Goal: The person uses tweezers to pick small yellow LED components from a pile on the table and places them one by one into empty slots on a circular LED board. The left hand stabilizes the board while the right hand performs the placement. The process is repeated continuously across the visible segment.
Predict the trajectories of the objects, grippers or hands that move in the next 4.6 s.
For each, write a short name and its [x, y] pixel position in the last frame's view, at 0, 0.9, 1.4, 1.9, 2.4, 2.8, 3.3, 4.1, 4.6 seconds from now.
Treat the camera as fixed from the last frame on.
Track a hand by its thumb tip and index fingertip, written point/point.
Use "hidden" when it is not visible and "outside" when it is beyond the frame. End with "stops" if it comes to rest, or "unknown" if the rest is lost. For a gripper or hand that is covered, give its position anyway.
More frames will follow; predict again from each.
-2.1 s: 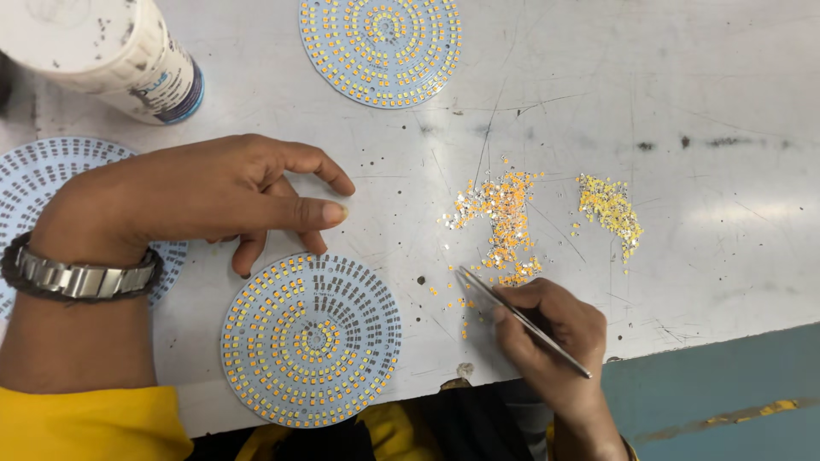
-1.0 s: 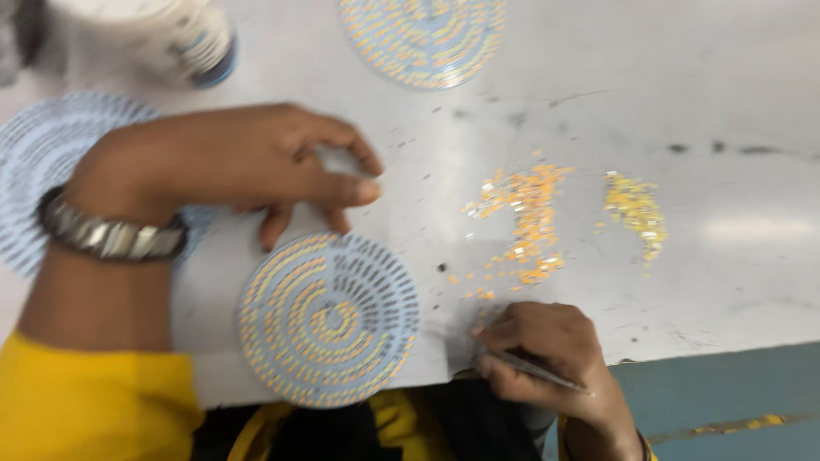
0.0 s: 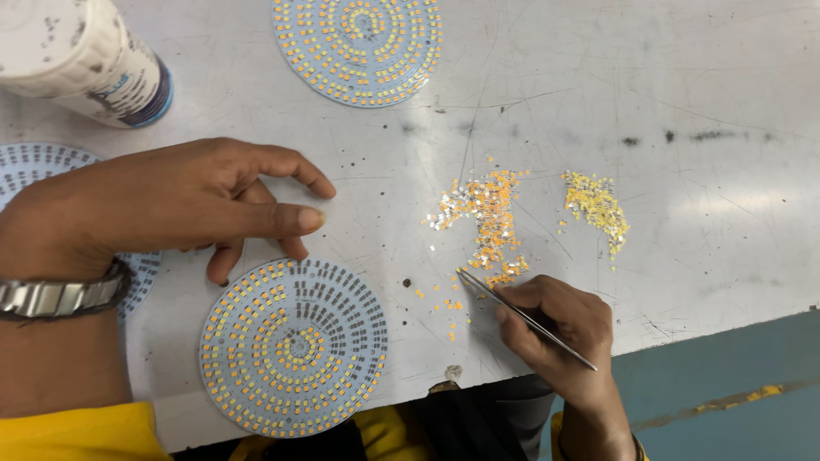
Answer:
metal tweezers: [528, 320] [470, 417] [575, 358] [533, 388] [530, 384] [530, 385] [529, 384] [523, 396] [527, 385]
left hand: [335, 225]/[327, 201] [343, 214]/[340, 203] [337, 227]/[329, 203] [323, 234]/[311, 205] [317, 232]/[306, 202] [320, 233]/[310, 203] [314, 231]/[302, 202] [299, 235]/[299, 208] [298, 237]/[295, 210]
right hand: [501, 308]/[506, 295] [443, 406]/[452, 391] [549, 336]/[552, 329] [508, 367]/[520, 359] [502, 367]/[517, 357] [500, 367]/[518, 360] [500, 367]/[515, 355] [496, 380]/[510, 370] [497, 369]/[511, 358]

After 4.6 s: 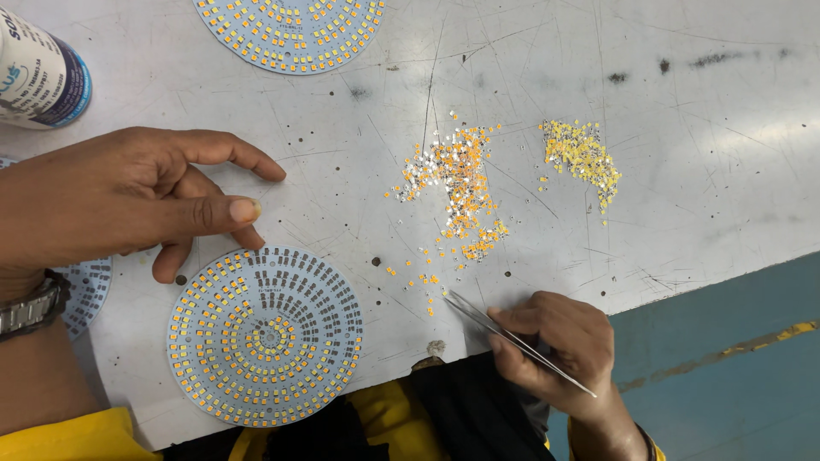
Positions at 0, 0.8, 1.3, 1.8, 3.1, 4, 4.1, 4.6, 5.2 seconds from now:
metal tweezers: [520, 344] [527, 352] [460, 370] [593, 267] [531, 315] [524, 327] [524, 327] [443, 371] [443, 373]
tiny yellow LED chip: [446, 293] [438, 307] [363, 343] hidden hidden hidden hidden hidden hidden
left hand: [267, 215]/[266, 186] [290, 205]/[288, 178] [293, 194]/[298, 175] [293, 212]/[289, 179] [284, 214]/[273, 187] [277, 212]/[271, 184] [280, 213]/[268, 185] [294, 198]/[305, 180] [308, 193]/[308, 180]
right hand: [490, 330]/[504, 318] [495, 327]/[504, 317] [429, 356]/[434, 343] [575, 245]/[580, 235] [505, 300]/[517, 290] [493, 310]/[507, 297] [493, 310]/[506, 297] [415, 361]/[421, 350] [412, 364]/[421, 349]

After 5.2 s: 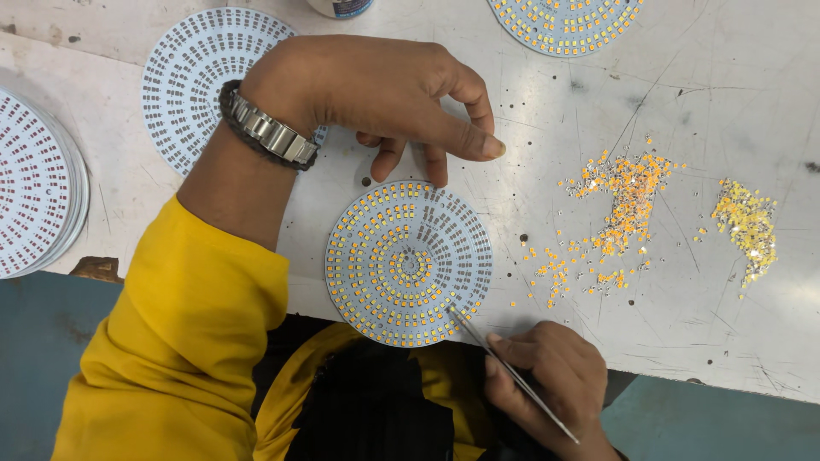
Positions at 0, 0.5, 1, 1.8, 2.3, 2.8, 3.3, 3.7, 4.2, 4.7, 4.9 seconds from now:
metal tweezers: [515, 375] [544, 327] [569, 335] [617, 352] [603, 350] [605, 349] [609, 348] [609, 347] [532, 383] [505, 388] [580, 379]
left hand: [492, 162]/[471, 152] [497, 163]/[475, 147] [501, 162]/[471, 144] [459, 173]/[444, 147] [451, 178]/[439, 149] [459, 178]/[443, 148] [466, 179]/[448, 149] [464, 177]/[449, 148] [492, 163]/[472, 151] [494, 159]/[472, 150] [486, 165]/[466, 155]
right hand: [485, 355]/[501, 344] [517, 327]/[520, 308] [533, 329]/[541, 307] [591, 327]/[599, 319] [573, 327]/[591, 320] [573, 328]/[591, 316] [580, 326]/[593, 318] [579, 329]/[593, 319] [502, 357]/[515, 348] [482, 361]/[493, 354] [547, 345]/[564, 342]

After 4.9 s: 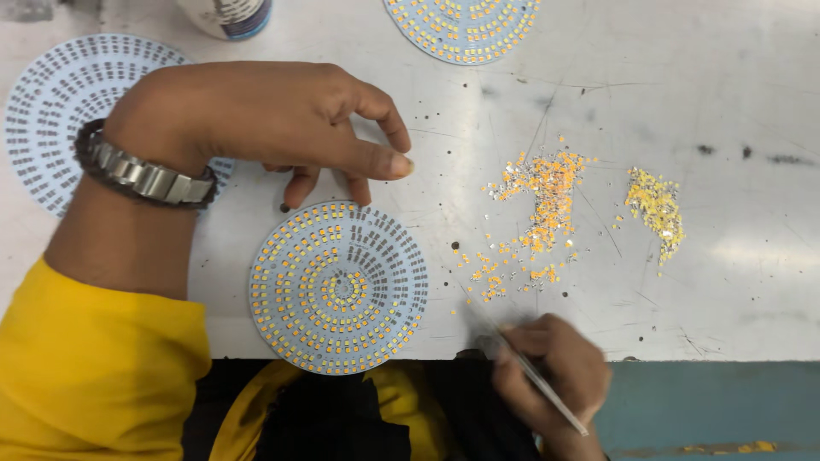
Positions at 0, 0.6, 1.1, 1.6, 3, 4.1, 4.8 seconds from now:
metal tweezers: [530, 371] [524, 366] [471, 368] [488, 374] [524, 365] [501, 370] [485, 359]
tiny orange LED chip: [454, 311] [454, 311] [454, 311] [454, 311] [457, 309] [413, 324] hidden
left hand: [409, 178]/[395, 167] [408, 180]/[390, 165] [416, 174]/[397, 160] [417, 174]/[397, 160] [413, 173]/[395, 157] [421, 174]/[398, 159] [426, 178]/[402, 160]
right hand: [497, 343]/[513, 337] [499, 344]/[519, 338] [444, 355]/[453, 341] [456, 361]/[469, 347] [495, 348]/[511, 334] [468, 354]/[480, 341] [458, 352]/[469, 335]

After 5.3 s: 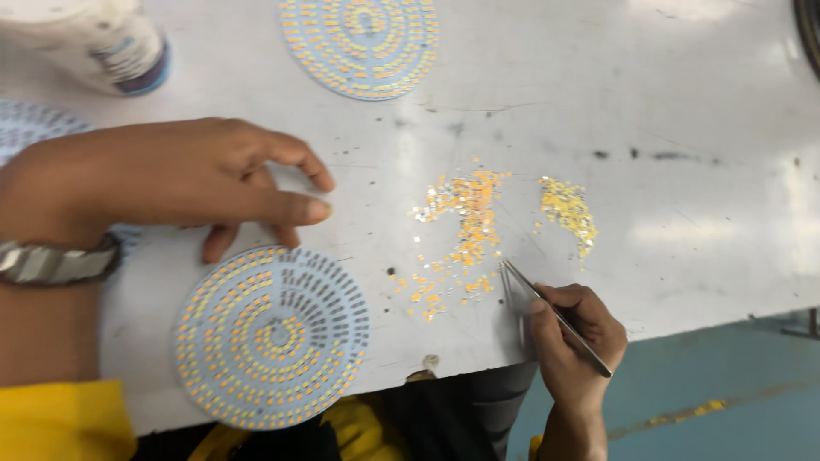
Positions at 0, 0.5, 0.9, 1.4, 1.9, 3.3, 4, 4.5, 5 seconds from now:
metal tweezers: [556, 318] [535, 336] [538, 340] [446, 394] [452, 391] [534, 340] [458, 370] [480, 365] [551, 342]
left hand: [333, 219]/[322, 196] [310, 227]/[295, 198] [323, 225]/[306, 197] [346, 211]/[332, 195] [344, 205]/[332, 193] [306, 220]/[301, 196] [352, 210]/[335, 196] [342, 208]/[329, 198] [299, 216]/[295, 194]
right hand: [540, 298]/[543, 290] [512, 319]/[520, 311] [516, 325]/[522, 316] [418, 377]/[428, 366] [425, 384]/[436, 366] [512, 323]/[520, 314] [425, 368]/[433, 351] [451, 361]/[462, 348] [527, 332]/[537, 324]

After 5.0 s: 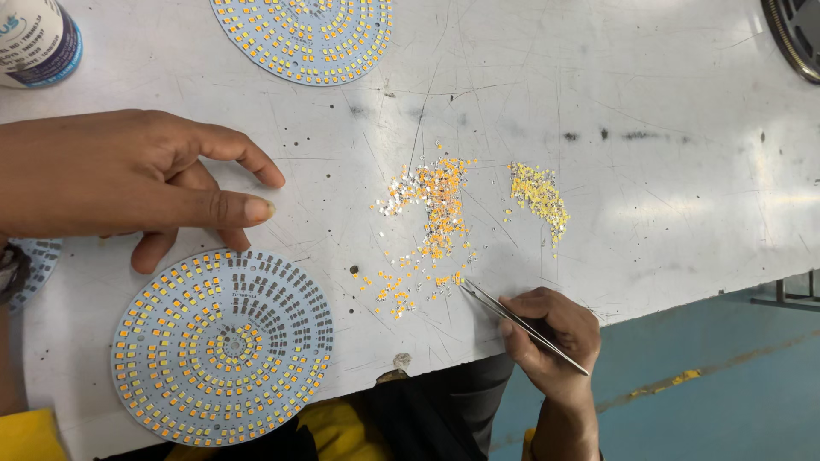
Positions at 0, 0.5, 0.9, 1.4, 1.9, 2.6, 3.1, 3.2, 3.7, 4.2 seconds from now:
metal tweezers: [525, 328] [529, 325] [528, 323] [524, 326] [415, 373] [452, 362] [488, 349] [477, 346] [440, 333] [492, 371]
partly filled round LED board: [223, 347] [223, 347] [223, 347] [223, 347] [227, 353] [232, 350] [238, 350] [238, 350] [253, 290] [261, 288]
left hand: [254, 214]/[252, 191] [264, 219]/[246, 189] [264, 218]/[246, 190] [293, 213]/[287, 199] [337, 227]/[320, 215] [342, 230]/[320, 209] [165, 210]/[129, 132] [94, 295]/[49, 223] [82, 307]/[76, 236] [146, 120]/[143, 111]
right hand: [502, 319]/[512, 311] [506, 315]/[516, 304] [506, 312]/[514, 298] [501, 310]/[504, 302] [384, 369]/[390, 350] [424, 354]/[426, 337] [494, 349]/[465, 342] [483, 341]/[465, 349] [441, 336]/[419, 329] [471, 363]/[481, 348]

